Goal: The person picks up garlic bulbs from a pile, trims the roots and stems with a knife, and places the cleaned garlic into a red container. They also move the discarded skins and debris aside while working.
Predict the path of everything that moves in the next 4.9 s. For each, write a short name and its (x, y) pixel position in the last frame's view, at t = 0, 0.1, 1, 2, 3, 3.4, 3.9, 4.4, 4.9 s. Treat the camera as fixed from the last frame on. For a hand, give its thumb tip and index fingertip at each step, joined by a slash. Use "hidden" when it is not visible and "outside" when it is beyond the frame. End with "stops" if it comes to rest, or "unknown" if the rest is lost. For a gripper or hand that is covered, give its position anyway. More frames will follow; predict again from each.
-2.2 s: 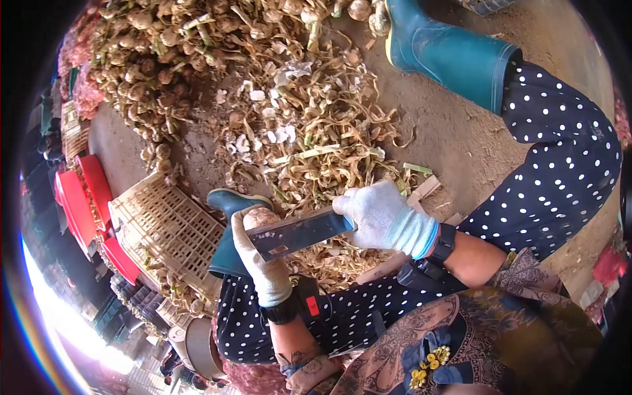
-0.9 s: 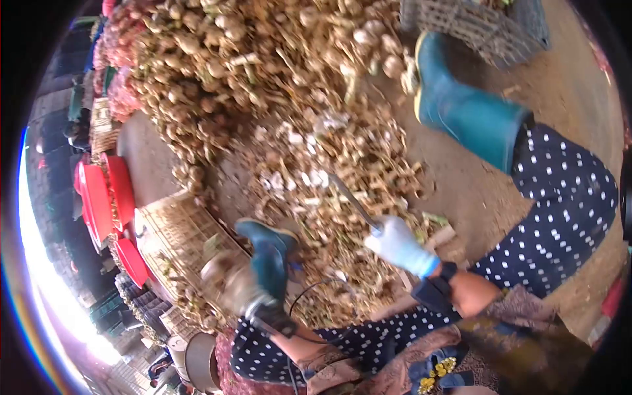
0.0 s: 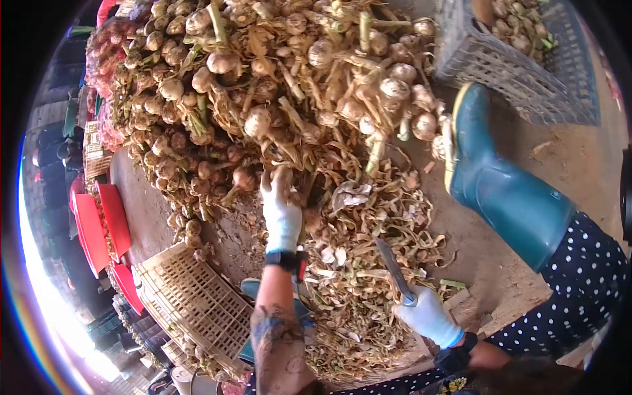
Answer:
broad-bladed knife: (395, 272) (400, 269) (351, 372) (367, 333) (394, 274) (356, 337) (352, 365) (368, 324) (383, 312)
garlic bulb: (282, 178) (297, 196) (329, 370) (317, 354) hidden hidden hidden hidden hidden
garlic bulb with green stem: hidden hidden (311, 273) (311, 273) (297, 208) (314, 316) (320, 356) (295, 357) (298, 352)
left hand: (282, 203)/(278, 169) (301, 228)/(279, 195) (338, 389)/(317, 354) (322, 366)/(310, 343) (295, 228)/(284, 220) (331, 345)/(311, 316) (327, 380)/(301, 348) (324, 370)/(301, 356) (280, 368)/(278, 358)
right hand: (395, 307)/(402, 305) (402, 305)/(405, 301) (393, 365)/(391, 356) (384, 352)/(389, 345) (393, 315)/(400, 313) (392, 342)/(395, 339) (394, 357)/(393, 351) (393, 338)/(391, 332) (388, 325)/(389, 320)

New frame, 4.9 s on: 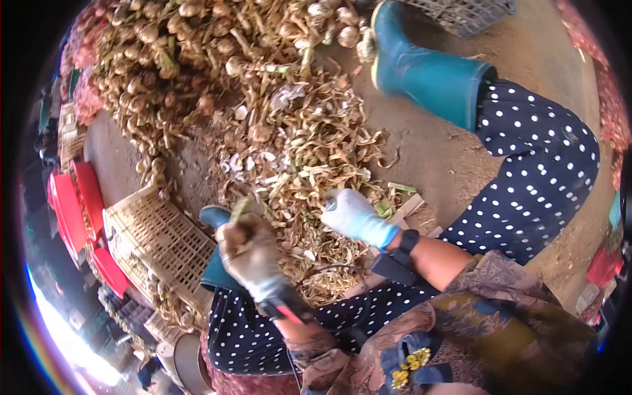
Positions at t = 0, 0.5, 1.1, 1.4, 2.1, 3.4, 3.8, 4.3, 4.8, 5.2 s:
broad-bladed knife: (321, 196) (324, 150) (303, 169) (281, 235) (318, 190) (320, 154) (301, 163) (280, 259) (315, 187) (292, 197)
brownish garlic bulb: (260, 132) (255, 125) (275, 173) (254, 227) (256, 242) hidden hidden hidden hidden hidden
reddish-brown garlic bulb: (205, 103) (205, 103) (205, 103) (205, 103) (205, 103) (206, 99) (249, 147) (259, 237) (239, 256) (249, 231)
left hand: (215, 247)/(214, 237) (268, 127)/(250, 121) (298, 188)/(263, 154) (276, 245)/(250, 219) (277, 251)/(245, 223) (216, 105)/(195, 97) (260, 156)/(248, 138) (256, 243)/(249, 223) (272, 262)/(224, 230) (258, 240)/(243, 219)
right hand: (327, 208)/(331, 207) (333, 184)/(336, 178) (332, 200)/(332, 194) (330, 239)/(329, 228) (346, 201)/(347, 200) (324, 186)/(330, 185) (325, 189)/(331, 186) (324, 246)/(319, 233) (349, 206)/(349, 205) (313, 229)/(314, 218)

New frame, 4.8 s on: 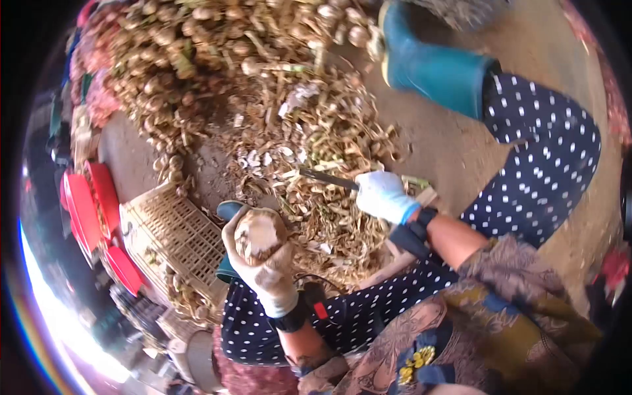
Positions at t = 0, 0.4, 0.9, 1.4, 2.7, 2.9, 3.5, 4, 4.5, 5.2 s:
broad-bladed knife: (331, 179) (310, 185) (325, 168) (337, 143) (321, 173) (318, 176) (330, 151) (302, 242) (324, 167) (325, 149)
reddish-brown garlic bulb: (260, 235) (268, 216) (173, 271) hidden hidden hidden hidden hidden hidden hidden
pale garlic bulb with long stem: (251, 66) (251, 66) (251, 66) (253, 64) (264, 201) (261, 199) (257, 203) (278, 222) (249, 228) hidden
left hand: (291, 241)/(245, 212) (277, 224)/(263, 206) (173, 263)/(177, 243) (264, 66)/(245, 68) (287, 206)/(260, 186) (280, 207)/(259, 185) (271, 217)/(265, 190) (274, 228)/(270, 212) (243, 236)/(256, 218) (150, 278)/(152, 260)
right hand: (364, 197)/(364, 196) (330, 215)/(331, 205) (341, 196)/(342, 194) (342, 174)/(347, 173) (353, 189)/(352, 185) (343, 199)/(343, 193) (350, 180)/(351, 178) (346, 230)/(339, 219) (342, 196)/(345, 192) (336, 199)/(346, 196)

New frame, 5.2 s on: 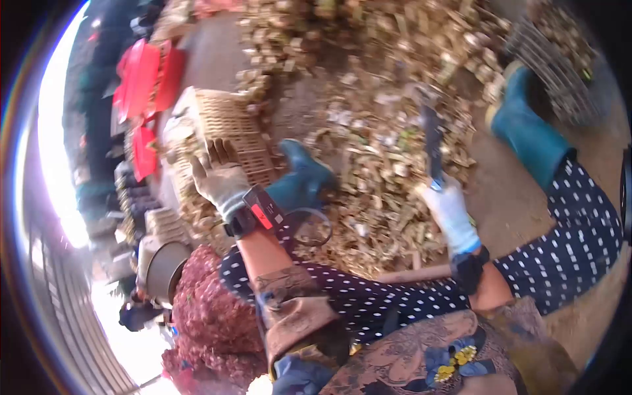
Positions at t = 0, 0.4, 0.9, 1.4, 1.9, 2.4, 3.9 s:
broad-bladed knife: (433, 141) (475, 133) (449, 143) (429, 147) (392, 185) (410, 183) (449, 141)
small white garlic bulb: hidden hidden (400, 133) (387, 157) (375, 163) (374, 179) hidden
left hand: (195, 156)/(207, 142) (398, 179)/(412, 172) (412, 145)/(403, 127) (399, 171)/(390, 147) (386, 171)/(381, 159) (381, 171)/(374, 165) (451, 7)/outside
right hand: (419, 186)/(427, 189) (452, 167)/(458, 173) (445, 170)/(447, 170) (437, 189)/(438, 186) (429, 206)/(430, 196) (429, 204)/(430, 198) (440, 164)/(442, 172)

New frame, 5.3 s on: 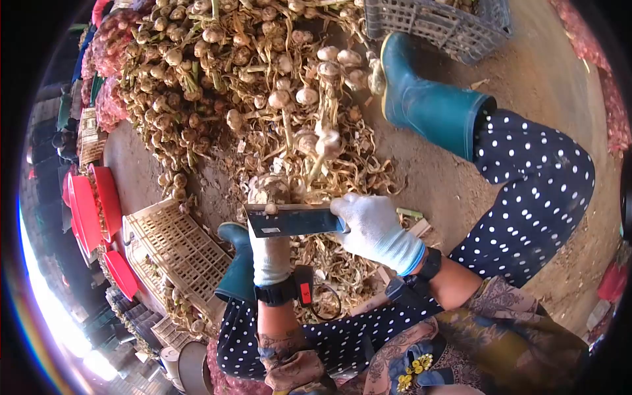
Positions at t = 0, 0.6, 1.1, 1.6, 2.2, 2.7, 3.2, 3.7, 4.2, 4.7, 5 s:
broad-bladed knife: (296, 220) (304, 261) (317, 206) (311, 230) (306, 191) (315, 191) (325, 191) (341, 166) (346, 167) (341, 171) (331, 176)
large garlic bulb: (269, 192) (277, 246) (263, 250) (284, 243) (251, 239) (257, 237) hidden hidden hidden hidden hidden
garlic bulb with dry stem: hidden hidden hidden hidden hidden hidden hidden (310, 228) (221, 181) (212, 172) (241, 173)
left hand: (269, 210)/(264, 201) (282, 261)/(268, 237) (283, 262)/(257, 234) (296, 257)/(277, 227) (264, 253)/(252, 227) (256, 241)/(252, 227) (167, 279)/(169, 264) (318, 229)/(311, 230) (256, 197)/(247, 200) (237, 181)/(224, 172) (235, 169)/(240, 169)
right hand: (342, 223)/(341, 214) (347, 254)/(342, 246) (350, 219)/(348, 216) (348, 233)/(347, 229) (319, 223)/(324, 214) (329, 236)/(338, 240) (332, 229)/(343, 226) (343, 209)/(349, 208) (345, 207)/(356, 208) (339, 209)/(349, 206) (341, 214)/(347, 210)

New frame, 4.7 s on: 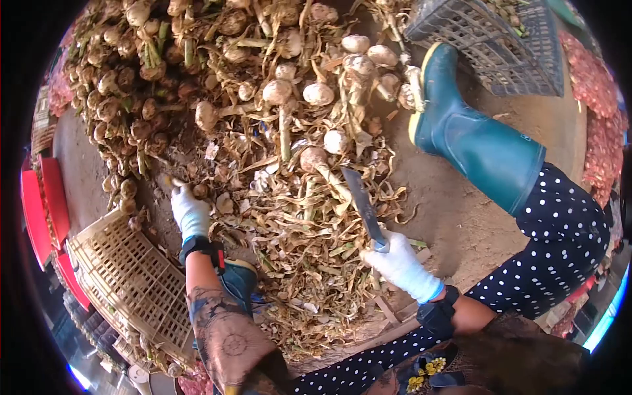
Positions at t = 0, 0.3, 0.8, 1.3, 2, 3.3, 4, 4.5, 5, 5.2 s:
broad-bladed knife: (363, 205) (357, 215) (335, 349) (345, 274) hidden (347, 260) (340, 264) (348, 246) (386, 203) (383, 199)
garlic bulb with dry stem: (170, 184) (226, 207) (313, 350) (306, 343) (282, 313) hidden hidden hidden hidden hidden
white garlic bulb: (336, 141) (336, 141) (336, 141) (336, 141) (336, 141) (326, 233) (312, 345) (180, 360) hidden hidden
pinkish garlic bulb with stem: (313, 159) (313, 159) (313, 159) (313, 159) (313, 159) (313, 159) (313, 159) (313, 159) (310, 157) (299, 170)
left hand: (203, 197)/(186, 184) (218, 203)/(221, 199) (328, 369)/(291, 331) (321, 351)/(279, 313) (285, 323)/(273, 306) (343, 257)/(313, 223) (330, 359)/(298, 336) (169, 371)/(175, 359) (326, 161)/(296, 166) (310, 191)/(302, 172)
right hand: (361, 255)/(372, 250) (371, 266)/(373, 257) (381, 335)/(380, 324) (377, 283)/(372, 278) (358, 282)/(358, 278) (390, 269)/(392, 262) (377, 276)/(375, 272) (367, 280)/(363, 267) (386, 254)/(386, 245) (385, 249)/(386, 240)

